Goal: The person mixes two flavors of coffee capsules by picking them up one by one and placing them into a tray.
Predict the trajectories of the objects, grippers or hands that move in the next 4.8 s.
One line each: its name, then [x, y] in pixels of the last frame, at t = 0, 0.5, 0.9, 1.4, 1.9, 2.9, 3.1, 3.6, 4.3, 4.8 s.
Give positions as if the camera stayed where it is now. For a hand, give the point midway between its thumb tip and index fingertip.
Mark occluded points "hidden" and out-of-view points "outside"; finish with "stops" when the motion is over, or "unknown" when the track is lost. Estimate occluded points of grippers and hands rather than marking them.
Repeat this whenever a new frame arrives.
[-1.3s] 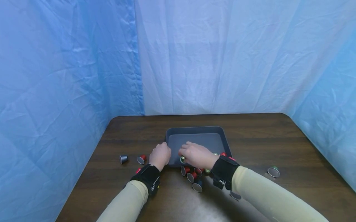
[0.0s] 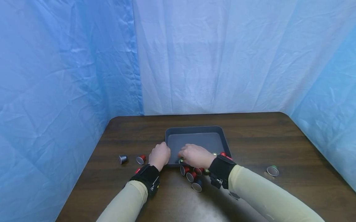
right hand: [179, 159] [181, 159] [186, 157] [196, 152] [208, 151] [233, 149] [237, 150] [246, 154] [259, 160] [262, 164]

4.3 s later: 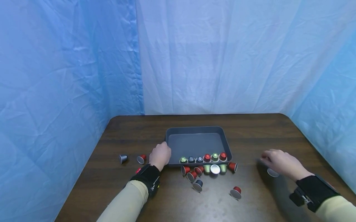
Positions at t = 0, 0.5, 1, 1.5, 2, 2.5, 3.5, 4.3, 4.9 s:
green coffee capsule: [273, 173] [273, 173] [269, 168] [265, 163] [258, 157] [249, 151] [233, 147] [218, 146] [207, 147]
right hand: [259, 161] [262, 165] [263, 166] [259, 163] [250, 157] [242, 152] [226, 149] [212, 148] [202, 150]

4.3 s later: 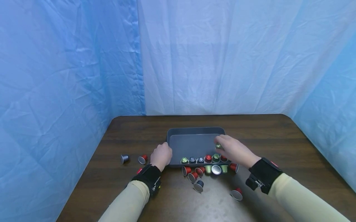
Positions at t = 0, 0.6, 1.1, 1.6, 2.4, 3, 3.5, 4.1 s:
green coffee capsule: [219, 146] [208, 148] [199, 151] [189, 155] [180, 158] [176, 160] stops
right hand: [213, 149] [203, 150] [194, 153] [185, 156] [177, 158] [172, 160] [173, 160] [178, 160]

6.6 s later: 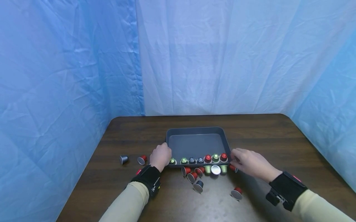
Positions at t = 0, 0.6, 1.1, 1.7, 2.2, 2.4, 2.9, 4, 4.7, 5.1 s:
red coffee capsule: [234, 168] [234, 167] [238, 166] [241, 164] [244, 166] [244, 165] [241, 158] [233, 150] [225, 146] [222, 145]
right hand: [230, 163] [233, 168] [236, 167] [238, 165] [239, 168] [239, 167] [236, 160] [230, 153] [222, 149] [219, 147]

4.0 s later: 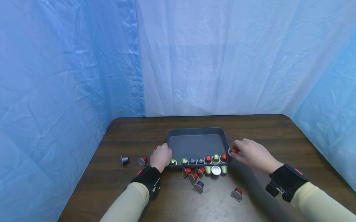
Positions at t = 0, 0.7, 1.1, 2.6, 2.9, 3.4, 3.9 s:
red coffee capsule: [234, 150] [225, 146] [222, 145] [221, 152] stops
right hand: [230, 154] [222, 149] [219, 148] [218, 150] [219, 152] [222, 158] [225, 167]

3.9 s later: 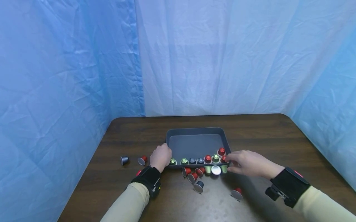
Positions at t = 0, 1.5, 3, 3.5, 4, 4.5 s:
red coffee capsule: [237, 194] [237, 194] [233, 182] [232, 174] [228, 163] [223, 153]
right hand: [225, 167] [228, 189] [228, 184] [225, 177] [222, 167] [218, 157]

